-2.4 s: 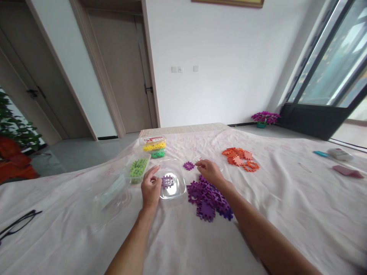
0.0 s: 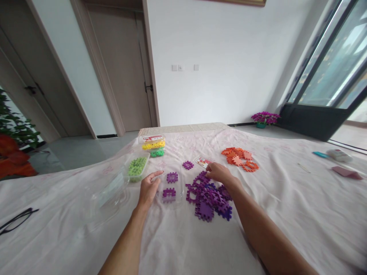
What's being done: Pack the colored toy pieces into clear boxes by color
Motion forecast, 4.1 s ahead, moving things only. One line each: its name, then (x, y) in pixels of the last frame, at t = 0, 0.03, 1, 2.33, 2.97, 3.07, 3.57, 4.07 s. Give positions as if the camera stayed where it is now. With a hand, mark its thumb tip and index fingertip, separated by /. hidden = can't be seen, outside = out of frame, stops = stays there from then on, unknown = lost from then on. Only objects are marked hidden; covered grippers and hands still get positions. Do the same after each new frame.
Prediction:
purple square frame piece: hidden hidden hidden (192, 174) (194, 165) (188, 166) (165, 195) (165, 195)
left hand: (160, 180)/(162, 172) (160, 180)/(162, 172) (161, 180)/(159, 168) (160, 179)/(163, 174) (162, 178)/(165, 174) (163, 177)/(166, 175) (166, 175)/(168, 176) (160, 193)/(166, 176)

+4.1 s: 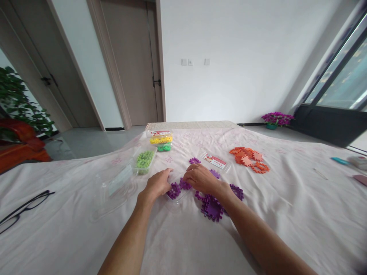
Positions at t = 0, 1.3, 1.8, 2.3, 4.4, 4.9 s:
solid purple toothed tile: hidden (202, 163) (172, 189) stops
left hand: (167, 187)/(173, 171) (171, 171)/(174, 174) (174, 169)/(176, 173) (174, 184)/(174, 172) unknown
right hand: (188, 179)/(185, 184) (204, 171)/(200, 161) (181, 183)/(176, 174) (208, 180)/(204, 175) (208, 170)/(196, 170) (203, 177)/(192, 181)

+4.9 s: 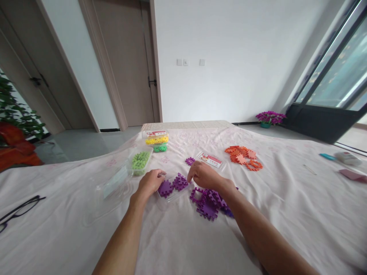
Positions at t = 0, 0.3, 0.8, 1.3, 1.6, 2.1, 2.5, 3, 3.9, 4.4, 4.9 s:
small purple gear tile: (190, 161) (190, 161) (190, 160) (169, 182) (164, 187) stops
purple square frame piece: (197, 195) (197, 195) (197, 195) (197, 195) (197, 195) (197, 195) (197, 185) (196, 172) (182, 179) stops
left hand: (164, 178)/(166, 175) (165, 178)/(167, 175) (164, 171)/(166, 175) (166, 170)/(167, 177) (169, 177)/(169, 175) (167, 184)/(167, 175) (162, 182)/(164, 176) stops
right hand: (198, 176)/(187, 181) (198, 163)/(193, 160) (190, 162)/(192, 158) (174, 189)/(169, 179) (174, 181)/(171, 175) (199, 187)/(198, 182) (201, 186)/(199, 182) (199, 175)/(196, 169) (189, 182)/(180, 169) (214, 179)/(213, 174) (216, 178)/(212, 175)

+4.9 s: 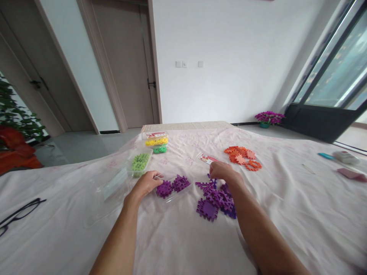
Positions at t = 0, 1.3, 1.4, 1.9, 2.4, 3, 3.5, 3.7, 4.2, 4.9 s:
purple toothed piece: (212, 179) (180, 182) stops
purple toothed frame piece: (203, 186) (203, 186) (203, 186) (202, 186) (190, 166) (191, 172) (191, 172) (188, 162) (170, 167) (172, 169)
right hand: (215, 178)/(212, 176) (186, 174)/(182, 175) (195, 172)/(191, 171) (210, 191)/(205, 183) (195, 167)/(193, 167) (195, 175)/(191, 175) (195, 174)/(193, 176) (191, 166)/(190, 170) (176, 173)/(172, 171) (175, 167)/(173, 168)

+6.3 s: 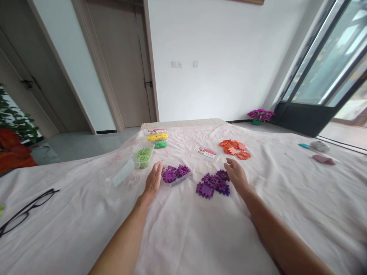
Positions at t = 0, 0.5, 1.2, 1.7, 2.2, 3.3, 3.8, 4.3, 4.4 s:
clear plastic box: (177, 176) (175, 175) (174, 174) (174, 173) (175, 174) (178, 165) stops
purple gear ring: hidden hidden hidden hidden hidden (198, 156) (196, 157) (190, 152) (185, 155)
pile of purple toy pieces: (213, 184) (207, 182) (200, 179) (200, 179) (198, 181) (199, 159) (199, 157) (199, 149) (199, 149)
left hand: (159, 164)/(162, 162) (161, 168)/(156, 161) (161, 170)/(156, 161) (161, 170)/(155, 162) (160, 172)/(156, 161) (164, 158)/(162, 153) (164, 159)/(163, 154) (164, 158)/(168, 157) (167, 159)/(171, 160)

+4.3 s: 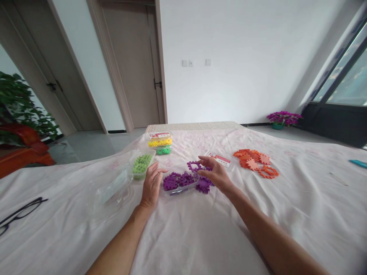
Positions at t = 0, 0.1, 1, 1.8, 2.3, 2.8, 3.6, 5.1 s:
purple gear ring: (195, 166) (188, 170) (187, 178) (187, 178) (187, 178) hidden hidden hidden
small purple toothed ring: hidden hidden (208, 166) (209, 167) (213, 161) (180, 174) (179, 178) (179, 178)
left hand: (161, 173)/(166, 172) (164, 175)/(170, 175) (165, 175)/(171, 174) (162, 176)/(169, 173) (163, 176)/(169, 174) (166, 175)/(173, 174) (172, 182)/(179, 182) (165, 179)/(172, 174)
right hand: (198, 171)/(199, 158) (193, 176)/(193, 162) (212, 167)/(207, 162) (214, 170)/(212, 170) (220, 160)/(216, 163) (189, 171)/(186, 172) (212, 161)/(207, 157) (212, 168)/(212, 158)

